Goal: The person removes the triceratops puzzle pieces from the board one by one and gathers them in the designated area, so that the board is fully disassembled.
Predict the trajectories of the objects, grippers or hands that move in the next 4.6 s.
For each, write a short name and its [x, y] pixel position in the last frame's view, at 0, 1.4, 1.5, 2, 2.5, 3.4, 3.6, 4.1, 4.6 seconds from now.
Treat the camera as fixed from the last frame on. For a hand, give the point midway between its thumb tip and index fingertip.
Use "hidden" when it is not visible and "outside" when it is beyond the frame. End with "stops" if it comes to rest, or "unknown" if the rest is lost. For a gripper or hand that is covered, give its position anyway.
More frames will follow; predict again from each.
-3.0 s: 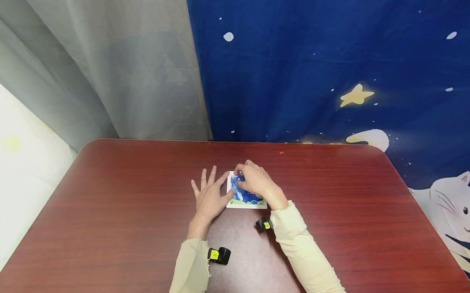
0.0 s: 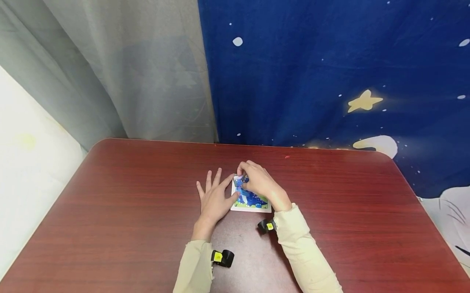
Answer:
blue and white corner puzzle piece: [240, 181] [263, 170] [273, 172] [278, 180] [276, 181] stops
right hand: [238, 182] [263, 172] [272, 173] [278, 181] [275, 182] [273, 182] [273, 182] [274, 180] [267, 177]

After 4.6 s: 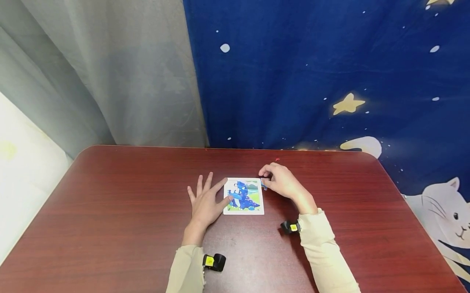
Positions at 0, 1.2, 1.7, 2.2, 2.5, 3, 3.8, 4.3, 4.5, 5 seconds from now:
blue and white edge puzzle piece: [244, 185] [243, 185] [243, 185] [243, 185] [243, 185] [243, 185] [244, 184] [268, 175] [277, 175] [281, 180]
right hand: [258, 179] [242, 185] [242, 184] [241, 185] [242, 185] [242, 187] [246, 184] [271, 174] [280, 175] [283, 178]

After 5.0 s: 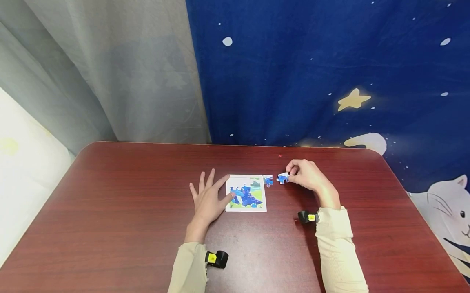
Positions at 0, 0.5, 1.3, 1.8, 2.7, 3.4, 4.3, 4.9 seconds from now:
right hand: [286, 176] [284, 176] [282, 176] [283, 176] [285, 177] [284, 179] [282, 173] [262, 180]

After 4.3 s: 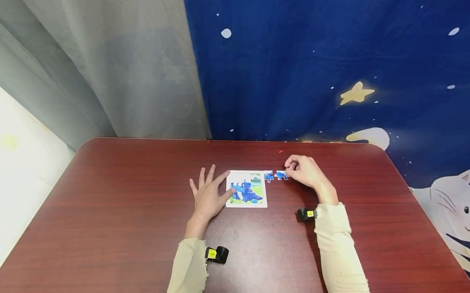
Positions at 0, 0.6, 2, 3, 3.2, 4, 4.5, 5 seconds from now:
pale green landscape corner puzzle piece: [256, 178] [256, 178] [257, 178] [256, 178] [256, 177] [261, 174] [283, 168] [296, 169]
right hand: [283, 170] [263, 176] [249, 183] [252, 179] [252, 179] [259, 175] [281, 168] [294, 169]

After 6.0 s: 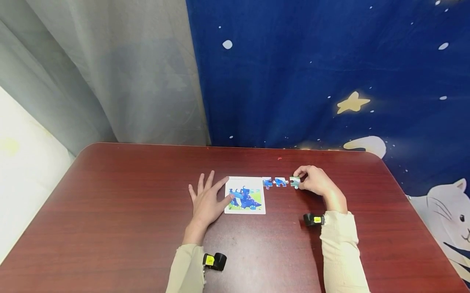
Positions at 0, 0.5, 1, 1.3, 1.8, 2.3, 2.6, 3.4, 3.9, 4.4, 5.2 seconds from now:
light blue dinosaur face puzzle piece: [236, 195] [236, 195] [236, 195] [236, 195] [236, 195] [235, 194] [235, 194] [235, 194] [235, 192] [259, 177] [270, 192]
right hand: [294, 183] [293, 183] [291, 177] [270, 176] [235, 195] [234, 195] [234, 195] [234, 194] [234, 191] [260, 177] [273, 190]

